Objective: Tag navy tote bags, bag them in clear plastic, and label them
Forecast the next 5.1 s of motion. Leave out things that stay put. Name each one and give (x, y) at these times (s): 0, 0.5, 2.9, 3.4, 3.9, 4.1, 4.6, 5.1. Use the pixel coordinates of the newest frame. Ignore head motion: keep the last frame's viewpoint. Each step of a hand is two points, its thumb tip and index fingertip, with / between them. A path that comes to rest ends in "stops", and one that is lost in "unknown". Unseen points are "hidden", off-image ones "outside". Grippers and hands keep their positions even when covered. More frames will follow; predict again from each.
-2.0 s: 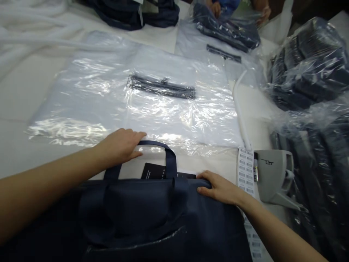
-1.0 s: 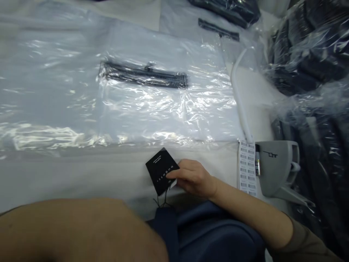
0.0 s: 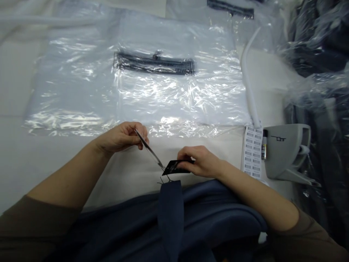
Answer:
navy tote bag: (164, 226) (164, 226) outside (117, 223) (136, 200) (122, 200) (133, 215) (126, 219)
left hand: (141, 140)/(139, 138) (141, 146)/(138, 143) (149, 193)/(151, 195) unknown
right hand: (178, 164)/(178, 162) (179, 161)/(177, 152) outside unknown

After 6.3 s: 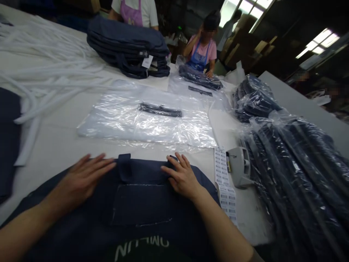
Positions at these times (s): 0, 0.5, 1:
right hand: (172, 175)/(165, 167) (154, 211)/(148, 193) (172, 186)/(168, 178)

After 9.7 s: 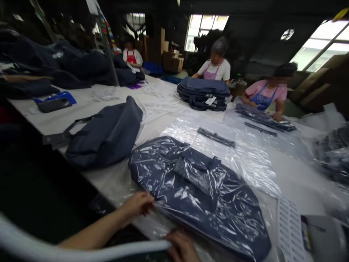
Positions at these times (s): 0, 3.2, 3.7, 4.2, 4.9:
navy tote bag: (196, 189) (196, 189) (185, 180) (184, 172) (184, 177)
clear plastic bag: (194, 193) (185, 179) (181, 190) (180, 185) (183, 184)
left hand: (155, 197)/(151, 206) (135, 180)/(146, 177) (135, 193)/(148, 188) (165, 227)/(184, 216) (201, 227)/(206, 220)

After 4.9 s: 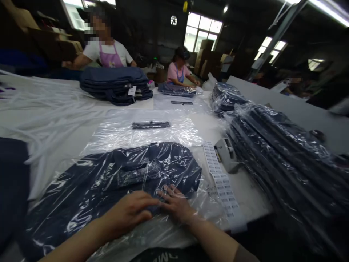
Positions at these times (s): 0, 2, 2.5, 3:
navy tote bag: (125, 186) (149, 184) (149, 184) (142, 186)
clear plastic bag: (128, 193) (142, 201) (143, 198) (134, 198)
left hand: (152, 217)/(159, 204) outside/(90, 250) outside outside

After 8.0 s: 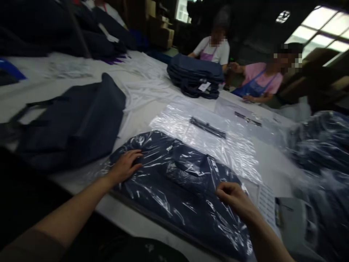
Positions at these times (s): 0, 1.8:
left hand: (141, 163)/(141, 157) (178, 194)/(174, 179)

